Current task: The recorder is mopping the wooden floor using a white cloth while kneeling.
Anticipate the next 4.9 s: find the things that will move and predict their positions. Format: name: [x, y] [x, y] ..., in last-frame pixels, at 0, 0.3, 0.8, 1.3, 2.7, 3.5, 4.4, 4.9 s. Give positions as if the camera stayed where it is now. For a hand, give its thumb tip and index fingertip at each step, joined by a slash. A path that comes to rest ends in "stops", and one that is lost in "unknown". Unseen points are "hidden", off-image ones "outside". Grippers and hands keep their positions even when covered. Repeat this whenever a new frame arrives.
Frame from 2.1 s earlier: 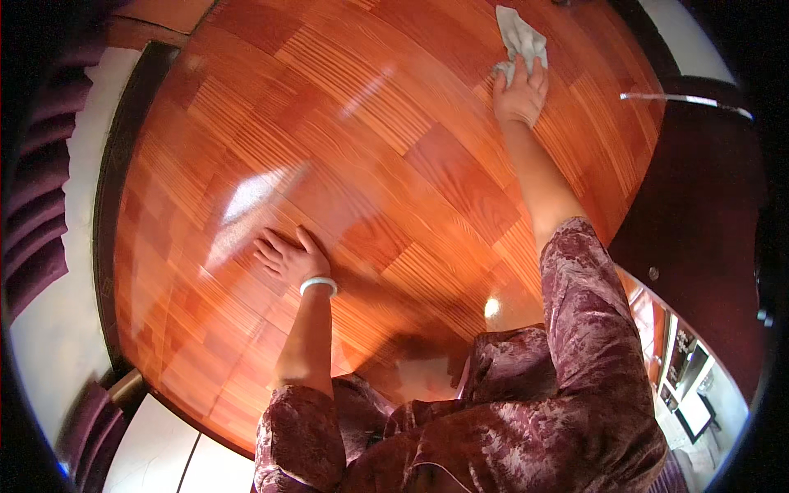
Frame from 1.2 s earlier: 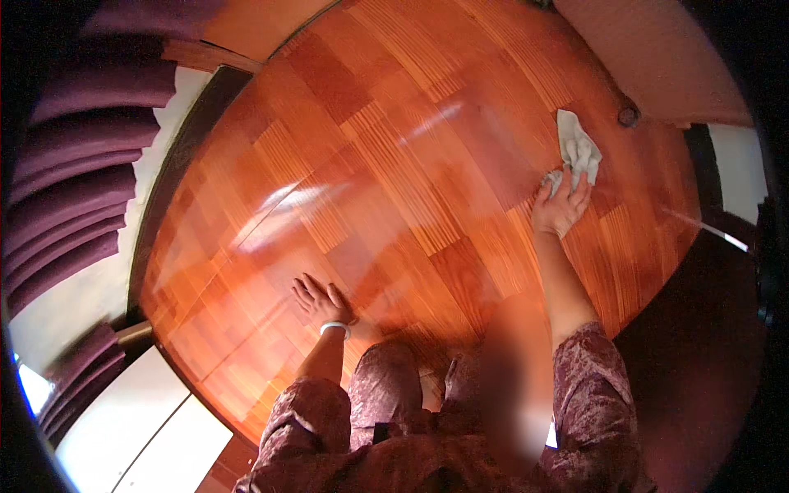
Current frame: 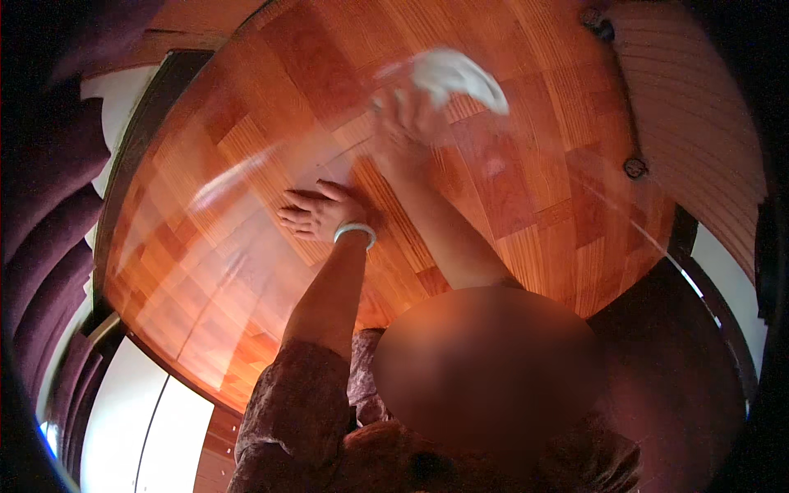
white cloth: [444, 76] [392, 71] [471, 80] [445, 129] [511, 149] [573, 152] [605, 227] [591, 49]
right hand: [382, 117]/[393, 94] [383, 134]/[378, 110] [433, 115]/[452, 90] [427, 164]/[432, 149] [491, 177]/[497, 161] [547, 165]/[558, 152] [559, 230]/[569, 223] [536, 43]/[559, 38]

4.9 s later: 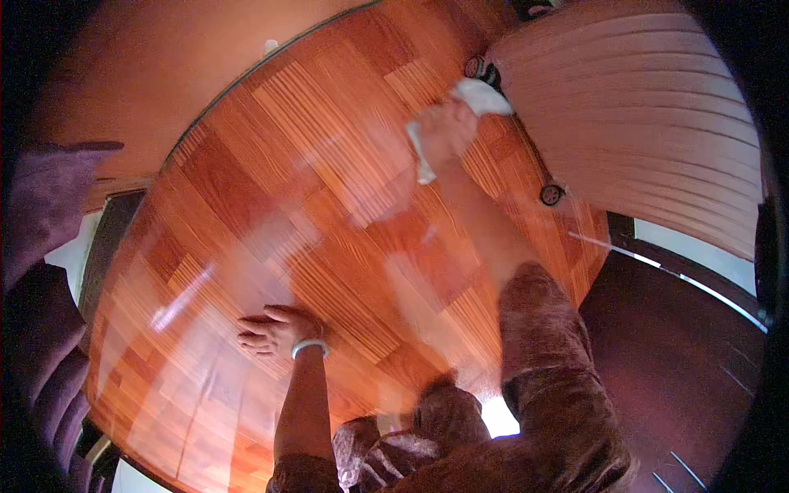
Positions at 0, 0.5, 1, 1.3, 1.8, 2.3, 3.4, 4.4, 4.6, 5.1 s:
white cloth: [469, 102] [316, 146] [371, 132] [434, 38] [378, 100] [384, 79] [418, 95] [386, 90] [401, 72] [386, 94]
right hand: [417, 118]/[437, 104] [338, 185]/[328, 161] [371, 172]/[366, 148] [416, 70]/[422, 60] [393, 135]/[387, 124] [402, 117]/[396, 96] [408, 127]/[409, 99] [377, 129]/[371, 101] [382, 113]/[384, 82] [377, 130]/[377, 95]

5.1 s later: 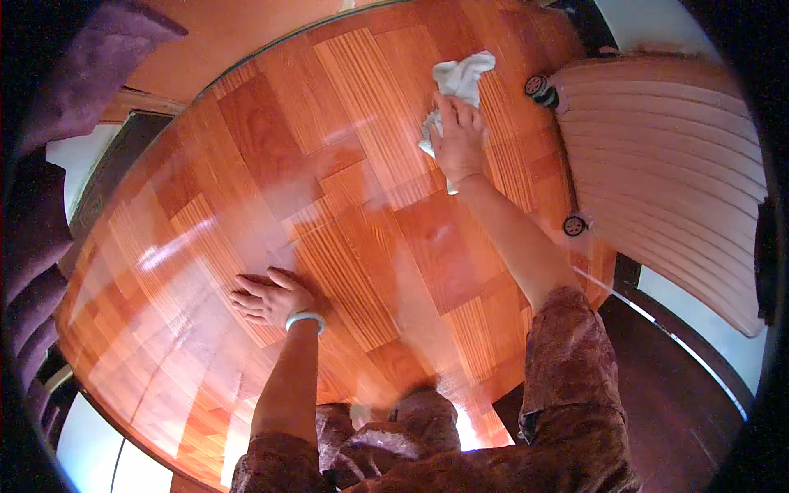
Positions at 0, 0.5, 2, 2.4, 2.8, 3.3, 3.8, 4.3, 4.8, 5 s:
white cloth: [456, 86] [466, 70] [404, 53] [327, 42] [274, 94] [396, 36] [432, 20] [236, 85] [182, 256] [233, 105]
right hand: [437, 119]/[448, 85] [445, 114]/[449, 82] [393, 94]/[397, 87] [326, 67]/[329, 62] [298, 139]/[288, 127] [387, 76]/[388, 49] [400, 57]/[413, 43] [216, 158]/[216, 127] [218, 261]/[203, 257] [247, 152]/[229, 128]

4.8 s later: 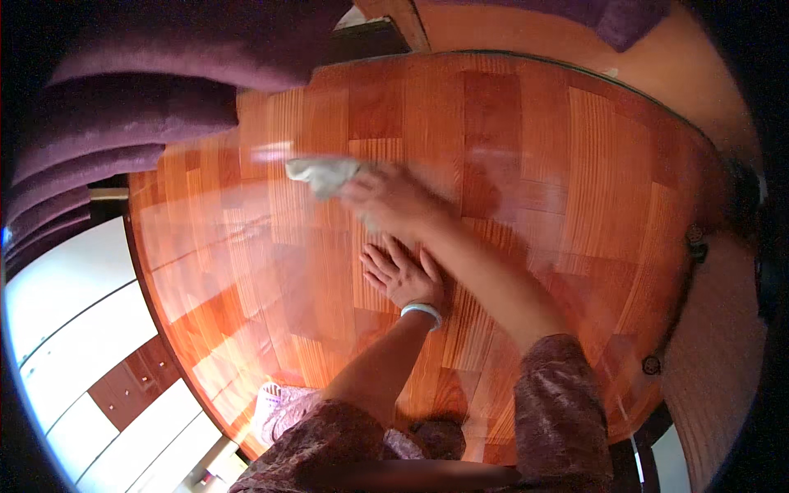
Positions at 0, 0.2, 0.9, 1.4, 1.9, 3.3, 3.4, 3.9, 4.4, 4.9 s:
white cloth: [332, 176] [469, 79] [445, 180] [453, 158] [609, 212] [614, 118] [650, 129] [629, 133] [633, 121] [646, 120]
left hand: [426, 253]/[385, 237] [420, 247]/[378, 235] [416, 245]/[383, 229] [418, 245]/[384, 230] [412, 247]/[380, 230] stops
right hand: [366, 204]/[353, 192] [457, 130]/[454, 98] [443, 232]/[436, 204] [435, 214]/[436, 181] [581, 242]/[609, 222] [591, 143]/[605, 127] [614, 138]/[625, 131] [611, 162]/[618, 140] [605, 157]/[618, 133] [623, 147]/[633, 125]

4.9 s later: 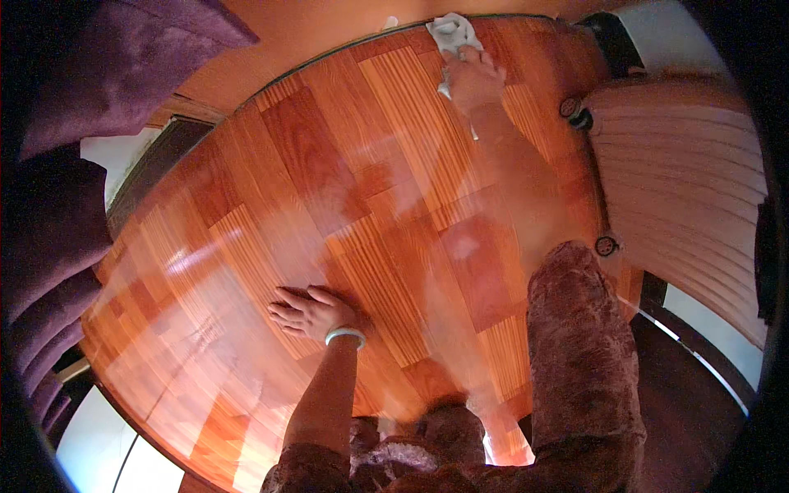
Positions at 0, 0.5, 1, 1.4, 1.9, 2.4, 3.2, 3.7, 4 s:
white cloth: [454, 41] [492, 139] [485, 129] [481, 142] [361, 71] [205, 266] [576, 258] [539, 344] [535, 336]
left hand: [310, 285]/[274, 290] [307, 287]/[271, 291] [304, 287]/[269, 291] [307, 287]/[271, 293] [313, 285]/[278, 290] [311, 294]/[280, 295] [298, 285]/[267, 288] [290, 272]/[259, 277] [314, 286]/[281, 276]
right hand: [445, 80]/[444, 54] [481, 183]/[482, 156] [478, 173]/[475, 149] [480, 186]/[474, 164] [338, 115]/[351, 94] [239, 288]/[237, 283] [550, 271]/[563, 261] [504, 344]/[521, 338] [501, 336]/[519, 331]

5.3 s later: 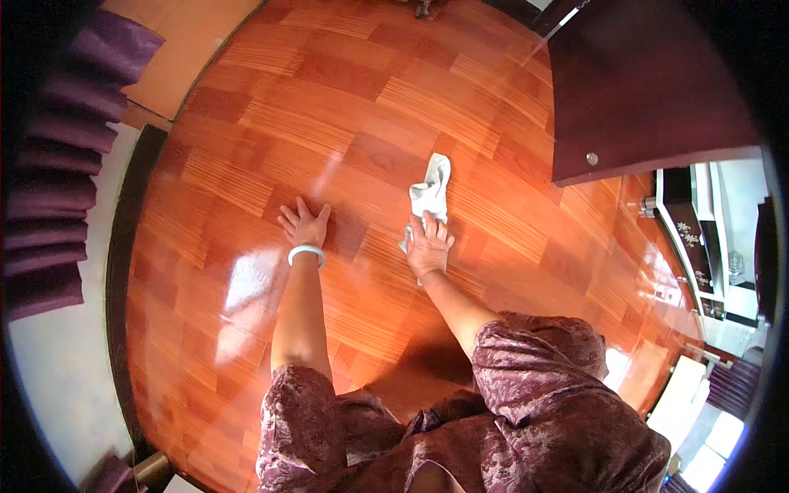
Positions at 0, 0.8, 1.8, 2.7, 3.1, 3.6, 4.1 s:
white cloth: [429, 197] [363, 235] [384, 257] [352, 290] [454, 240] [363, 273] [487, 243]
left hand: [325, 204]/[295, 200] [282, 222]/[315, 226] [317, 260]/[324, 251] [257, 270]/[265, 265] [270, 251]/[277, 248] [270, 246]/[274, 241] [251, 253]/[257, 253]
right hand: [411, 240]/[415, 216] [378, 205]/[350, 216] [419, 234]/[395, 221] [341, 332]/[332, 298] [464, 254]/[473, 236] [368, 305]/[359, 288] [486, 242]/[492, 230]

